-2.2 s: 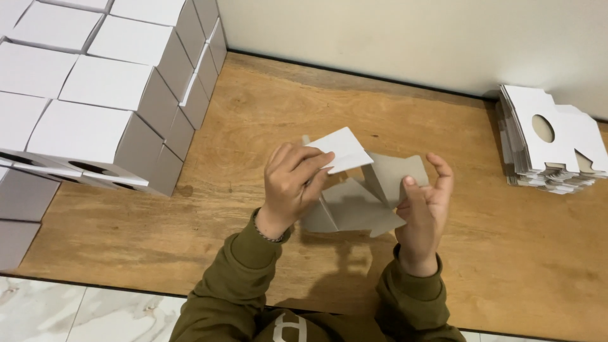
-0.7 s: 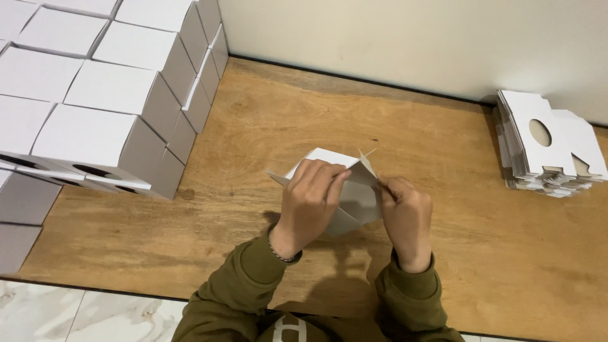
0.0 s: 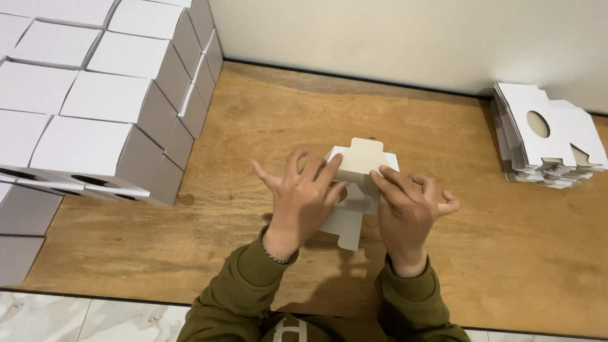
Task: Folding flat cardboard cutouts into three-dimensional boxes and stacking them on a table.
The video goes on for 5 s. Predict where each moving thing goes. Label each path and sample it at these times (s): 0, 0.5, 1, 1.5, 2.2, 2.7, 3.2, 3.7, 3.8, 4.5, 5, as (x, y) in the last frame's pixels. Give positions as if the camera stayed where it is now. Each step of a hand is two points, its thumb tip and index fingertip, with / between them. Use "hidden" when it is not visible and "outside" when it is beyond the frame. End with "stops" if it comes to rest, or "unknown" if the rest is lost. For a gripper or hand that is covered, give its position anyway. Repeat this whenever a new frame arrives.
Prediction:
white cardboard box with oval window: (355, 186) (348, 180) (353, 180) (358, 172) (360, 165) (350, 190) (349, 202) (349, 208) (350, 211) (346, 211) (344, 210)
left hand: (343, 180)/(341, 161) (329, 162)/(327, 154) (338, 168)/(339, 159) (329, 169)/(337, 162) (328, 183)/(354, 153) (345, 182)/(336, 182) (349, 187)/(355, 173) (336, 188)/(348, 170) (337, 191)/(349, 174) (336, 184)/(338, 180) (338, 178)/(340, 177)
right hand: (387, 183)/(374, 176) (382, 180)/(439, 148) (378, 183)/(388, 162) (373, 187)/(375, 163) (396, 176)/(388, 170) (379, 187)/(376, 185) (368, 179)/(374, 179) (362, 182)/(363, 179) (364, 184)/(365, 181) (358, 185)/(357, 181) (362, 175)/(360, 176)

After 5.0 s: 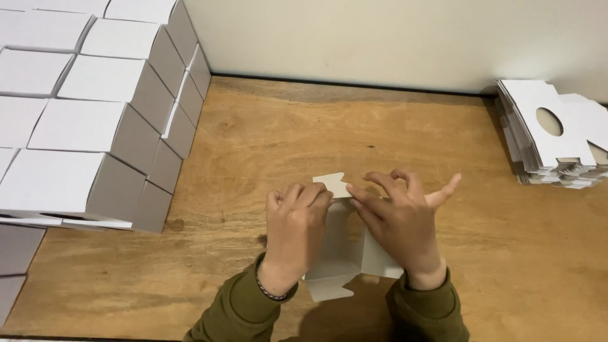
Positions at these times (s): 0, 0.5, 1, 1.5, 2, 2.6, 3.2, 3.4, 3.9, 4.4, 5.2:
white cardboard box with oval window: (340, 234) (349, 249) (347, 235) (347, 202) (352, 188) (356, 196) (361, 192) (370, 205) (360, 218) (393, 198) (364, 210)
left hand: (332, 198)/(334, 197) (322, 218)/(338, 218) (323, 214)/(335, 215) (315, 189)/(314, 192) (330, 196)/(310, 161) (327, 182)/(267, 142) (339, 201)/(330, 180) (352, 252)/(340, 218) (304, 190)/(324, 183) (365, 274)/(368, 222) (360, 217)/(348, 185)
right hand: (358, 194)/(355, 195) (360, 206)/(357, 211) (365, 207)/(359, 213) (372, 204)/(393, 175) (383, 200)/(395, 190) (398, 185)/(426, 167) (408, 186)/(403, 183) (403, 193)/(400, 190) (377, 217)/(401, 177) (420, 195)/(419, 183) (397, 216)/(411, 222)

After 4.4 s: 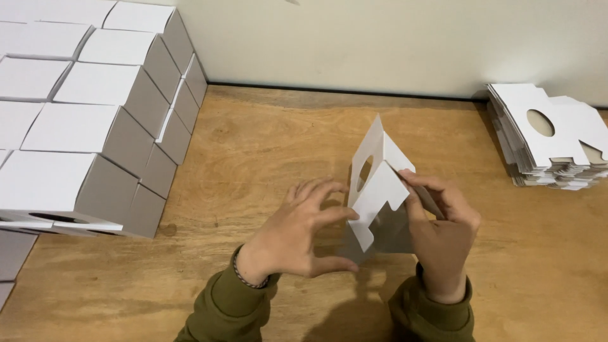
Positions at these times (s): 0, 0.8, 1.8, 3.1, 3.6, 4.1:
white cardboard box with oval window: (382, 195) (352, 207) (325, 186) (338, 193) stops
left hand: (355, 272)/(358, 220) (349, 213)/(337, 183) (332, 199)/(313, 172) (339, 219)/(325, 176) (332, 213)/(320, 172) (332, 209)/(321, 172)
right hand: (409, 191)/(407, 178) (385, 211)/(398, 216) (345, 222)/(335, 212) (352, 219)/(360, 213) (359, 219)/(360, 207) (361, 215)/(360, 202)

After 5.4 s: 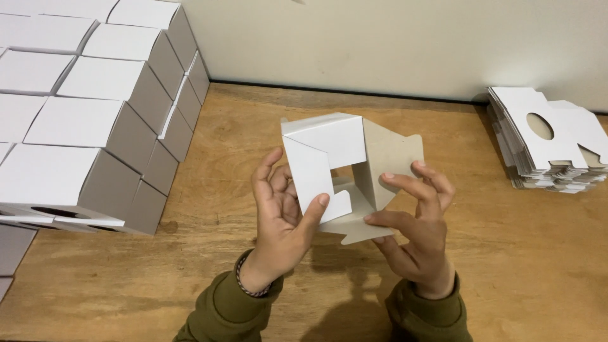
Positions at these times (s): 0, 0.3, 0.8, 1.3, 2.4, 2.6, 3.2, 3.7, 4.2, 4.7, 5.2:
white cardboard box with oval window: (342, 177) (357, 186) (352, 184) (345, 183) (345, 192) (346, 193) (348, 198) (349, 199) (343, 195) (351, 215) (356, 201)
left hand: (322, 196)/(278, 150) (345, 217)/(310, 155) (346, 219)/(347, 196) (339, 214)/(340, 190) (341, 225)/(343, 187) (343, 229)/(344, 190) (340, 236)/(341, 204) (338, 236)/(340, 216) (334, 230)/(334, 207) (315, 241)/(308, 197) (364, 254)/(334, 212)
right hand: (377, 234)/(365, 223) (397, 211)/(403, 226) (392, 209)/(403, 205) (344, 236)/(360, 203) (345, 244)/(358, 209) (347, 248)/(375, 212) (346, 258)/(367, 226) (348, 261)/(365, 226) (343, 258)/(366, 224) (417, 223)/(414, 188) (398, 268)/(410, 212)

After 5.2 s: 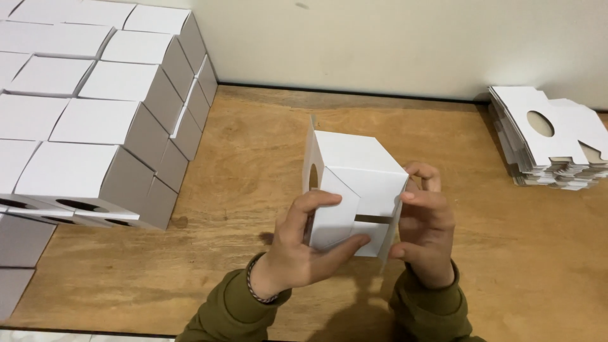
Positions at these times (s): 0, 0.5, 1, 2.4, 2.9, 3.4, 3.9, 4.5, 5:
white cardboard box with oval window: (355, 190) (353, 188) (354, 189) (349, 190) (349, 190) (350, 193) (352, 192) (360, 201) (370, 186)
left hand: (363, 240)/(335, 200) (352, 231)/(348, 209) (352, 233)/(350, 212) (353, 235)/(345, 210) (353, 240)/(348, 210) (353, 240)/(345, 214) (354, 240)/(349, 215) (348, 244)/(346, 212) (347, 223)/(320, 168)
right hand: (394, 251)/(406, 199) (374, 225)/(383, 196) (370, 223)/(388, 201) (373, 218)/(392, 194) (370, 217)/(392, 193) (389, 216)/(392, 193) (376, 215)/(386, 194) (381, 221)/(395, 162) (385, 205)/(412, 164)

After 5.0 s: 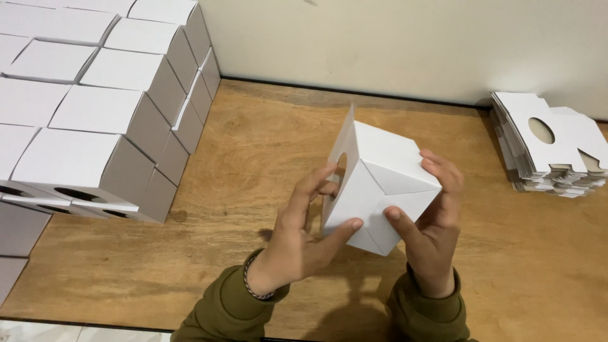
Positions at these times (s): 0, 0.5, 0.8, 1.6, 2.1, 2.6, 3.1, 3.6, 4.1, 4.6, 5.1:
white cardboard box with oval window: (380, 185) (376, 156) (376, 161) (394, 156) (381, 136) (362, 140) (397, 159) (387, 187) (387, 217) (384, 227) (377, 231)
left hand: (355, 222)/(331, 166) (345, 213)/(338, 178) (346, 217)/(330, 168) (352, 237)/(343, 200) (334, 197)/(313, 158) (346, 222)/(286, 151) (341, 229)/(288, 153) (336, 246)/(341, 188) (339, 271)/(342, 214) (339, 284)/(342, 225) (319, 264)/(346, 231)
right hand: (394, 205)/(423, 165) (388, 206)/(431, 167) (397, 205)/(420, 157) (421, 223)/(455, 188) (381, 220)/(416, 195) (398, 217)/(438, 195) (410, 219)/(471, 199) (399, 229)/(446, 186) (417, 286)/(425, 231) (407, 286)/(423, 247) (380, 285)/(388, 227)

